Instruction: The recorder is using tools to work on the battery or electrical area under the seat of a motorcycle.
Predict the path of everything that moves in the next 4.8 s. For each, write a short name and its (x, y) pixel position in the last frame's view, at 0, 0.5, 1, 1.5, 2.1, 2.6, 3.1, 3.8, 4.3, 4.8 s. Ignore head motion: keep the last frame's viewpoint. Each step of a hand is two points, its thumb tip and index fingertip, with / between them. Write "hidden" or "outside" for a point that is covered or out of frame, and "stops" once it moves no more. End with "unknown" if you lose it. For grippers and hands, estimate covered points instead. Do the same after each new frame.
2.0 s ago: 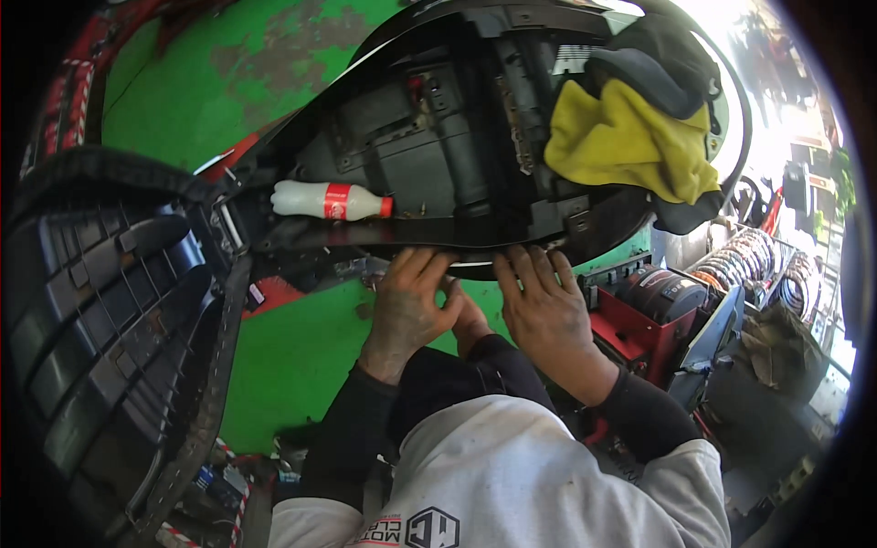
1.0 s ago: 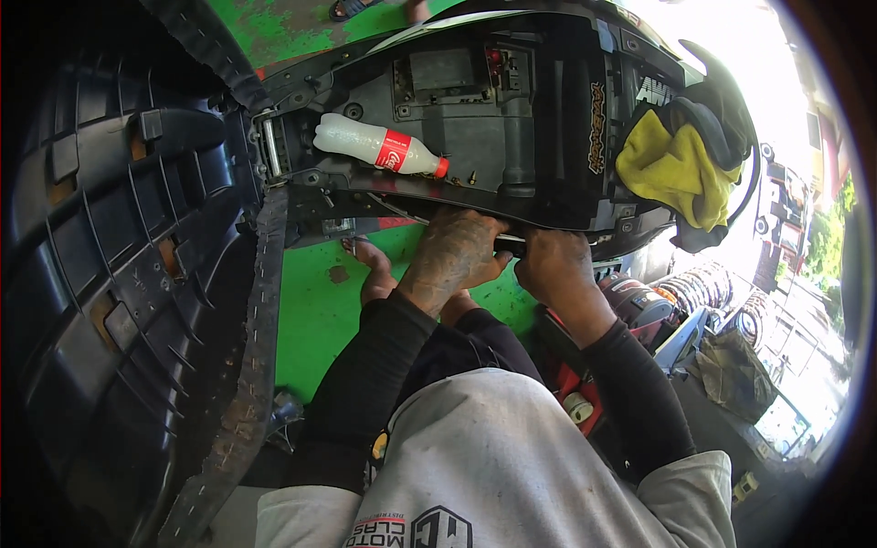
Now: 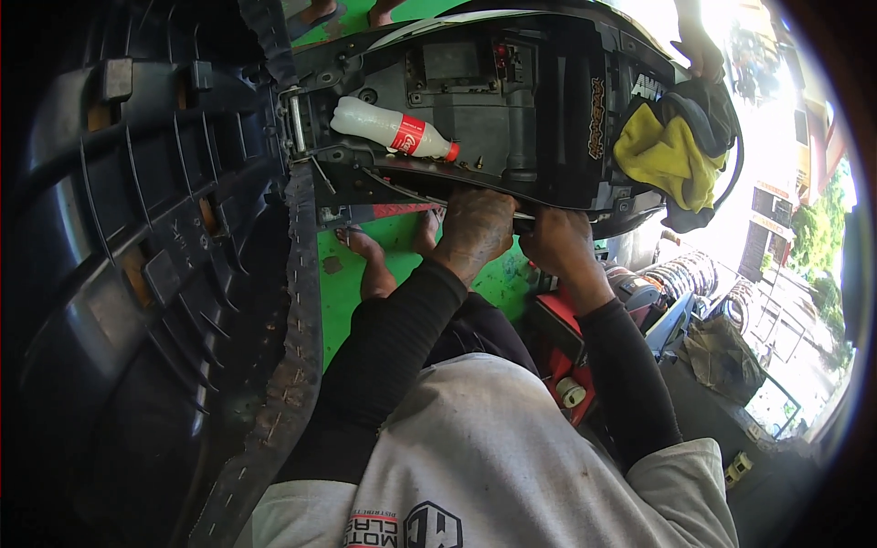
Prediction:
metal T-handle socket wrench: (325, 177) (325, 177) (325, 177) (325, 177) (325, 177) (325, 177) (325, 177) hidden hidden (280, 224)
left hand: (506, 227)/(511, 211) (514, 219)/(514, 218) (516, 222)/(517, 218) (517, 230)/(515, 205) (508, 201)/(502, 201) (498, 196)/(491, 192) (483, 147)/(466, 135) (297, 180)/(282, 178) (251, 191)/(239, 187) (287, 246)/(276, 243)
right hand: (528, 233)/(535, 215) (528, 223)/(533, 211) (527, 218)/(528, 197) (533, 239)/(528, 211) (552, 249)/(531, 205) (549, 245)/(523, 206) (531, 249)/(512, 208) (545, 311)/(544, 281) (520, 371)/(522, 355) (532, 345)/(529, 331)

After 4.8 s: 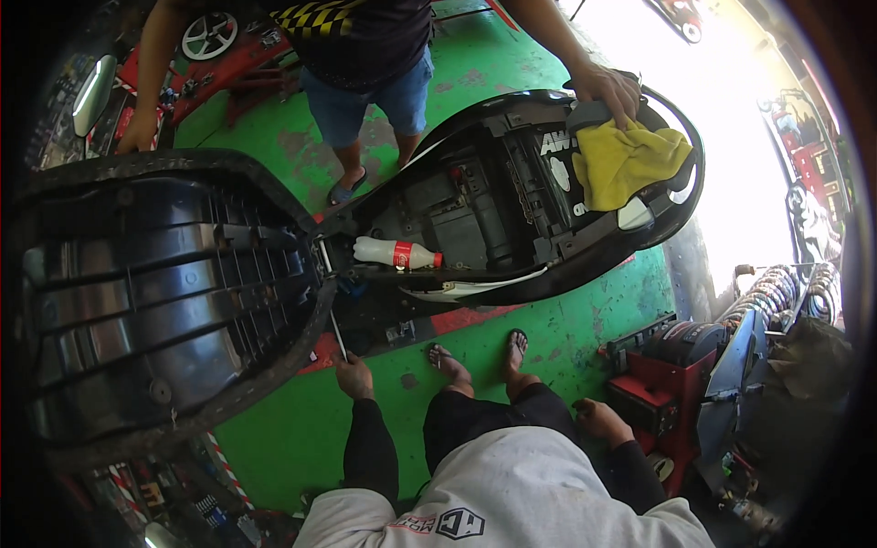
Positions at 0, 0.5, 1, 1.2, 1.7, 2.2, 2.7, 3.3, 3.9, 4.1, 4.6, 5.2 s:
metal T-handle socket wrench: (338, 336) (374, 437) (447, 459) (450, 466) (427, 472) (388, 415) (357, 378) (346, 229) (333, 136) (324, 145) (328, 142) (321, 153)
left hand: (347, 353)/(339, 352) (413, 454)/(409, 454) (398, 471)/(430, 445) (399, 471)/(431, 452) (421, 460)/(402, 430) (380, 452)/(366, 430) (336, 447)/(328, 430) (290, 325)/(273, 302) (308, 201)/(299, 172) (299, 213)/(293, 182) (312, 204)/(306, 178) (312, 233)/(307, 209)
right hand: (579, 418)/(575, 406) (580, 358)/(573, 344) (596, 303)/(583, 286) (601, 242)/(595, 215) (565, 224)/(564, 195) (580, 242)/(587, 221) (527, 250)/(527, 232) (501, 266)/(499, 254) (447, 137)/(439, 119) (441, 146)/(425, 129) (437, 155)/(429, 141) (398, 194)/(400, 195)

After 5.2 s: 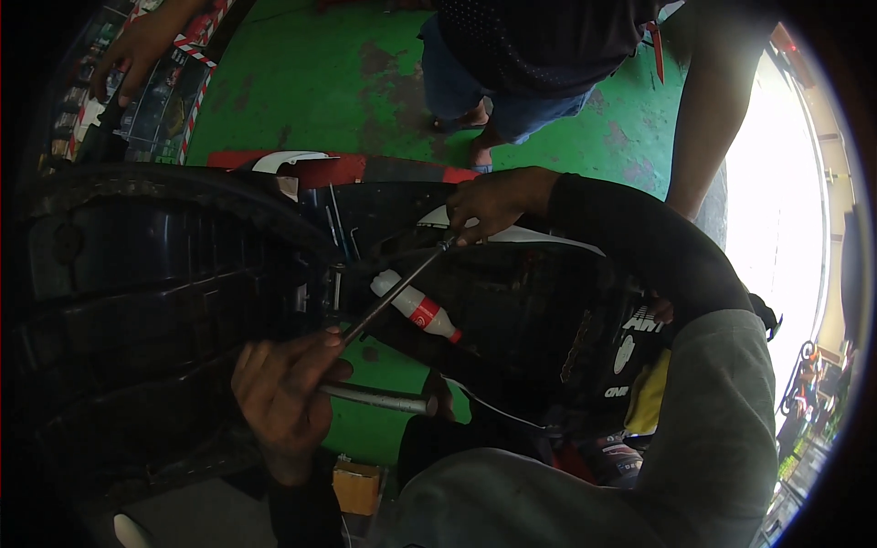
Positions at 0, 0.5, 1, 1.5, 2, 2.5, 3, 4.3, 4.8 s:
metal T-handle socket wrench: (384, 303) (393, 353) (415, 338) (430, 278) (429, 286) (431, 292) (403, 336) (441, 312) (450, 290)
left hand: (333, 356)/(335, 337) (335, 424)/(315, 423) (322, 429)/(292, 418) (354, 341)/(364, 302) (369, 374)/(351, 328) (343, 348)/(319, 311) (323, 395)/(295, 384) (349, 367)/(327, 332) (369, 346)/(345, 301)
right hand: (460, 243)/(461, 236) (464, 249)/(466, 237) (462, 254)/(468, 228) (448, 250)/(460, 227) (450, 259)/(459, 237) (453, 261)/(468, 228) (443, 231)/(445, 221) (626, 287)/(631, 266) (625, 288)/(630, 270)

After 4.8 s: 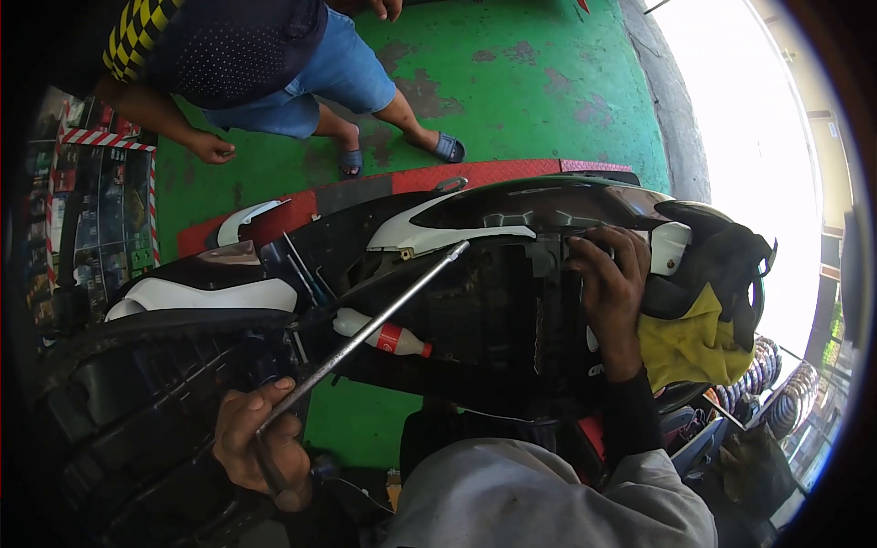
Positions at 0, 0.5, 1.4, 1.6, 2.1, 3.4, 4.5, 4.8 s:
metal T-handle socket wrench: (349, 348) (386, 322) (373, 328) (358, 305) (325, 359) (312, 361) (402, 489) (431, 484)
left hand: (292, 418)/(258, 391) (331, 399)/(290, 360) (302, 375)/(290, 361) (272, 346)/(250, 320) (286, 398)/(262, 379) (295, 402)/(273, 387) (364, 531)/(364, 534) (371, 532)/(369, 539)
right hand: (576, 261)/(575, 242) (572, 256)/(572, 241) (572, 253)/(570, 243) (572, 254)/(569, 245) (563, 251)/(568, 229) (504, 223)/(485, 191) (642, 351)/(608, 375) (586, 466)/(569, 464)

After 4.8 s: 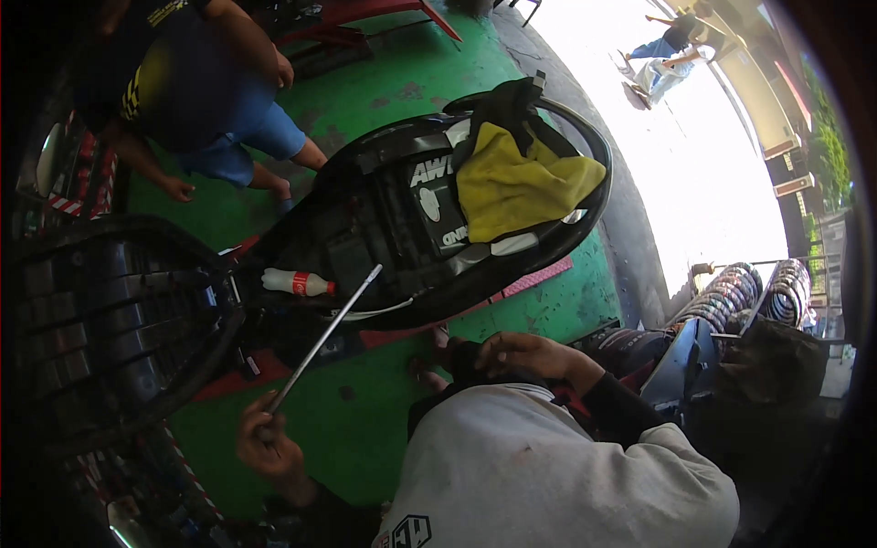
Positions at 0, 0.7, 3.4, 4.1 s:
metal T-handle socket wrench: (318, 345) (665, 201) (441, 82) (513, 91)
left hand: (272, 411)/(267, 413) (651, 225)/(654, 209) (493, 31)/(480, 46) (525, 26)/(533, 33)
right hand: (502, 351)/(485, 356) (637, 280)/(630, 279) (441, 64)/(439, 76) (476, 71)/(473, 80)

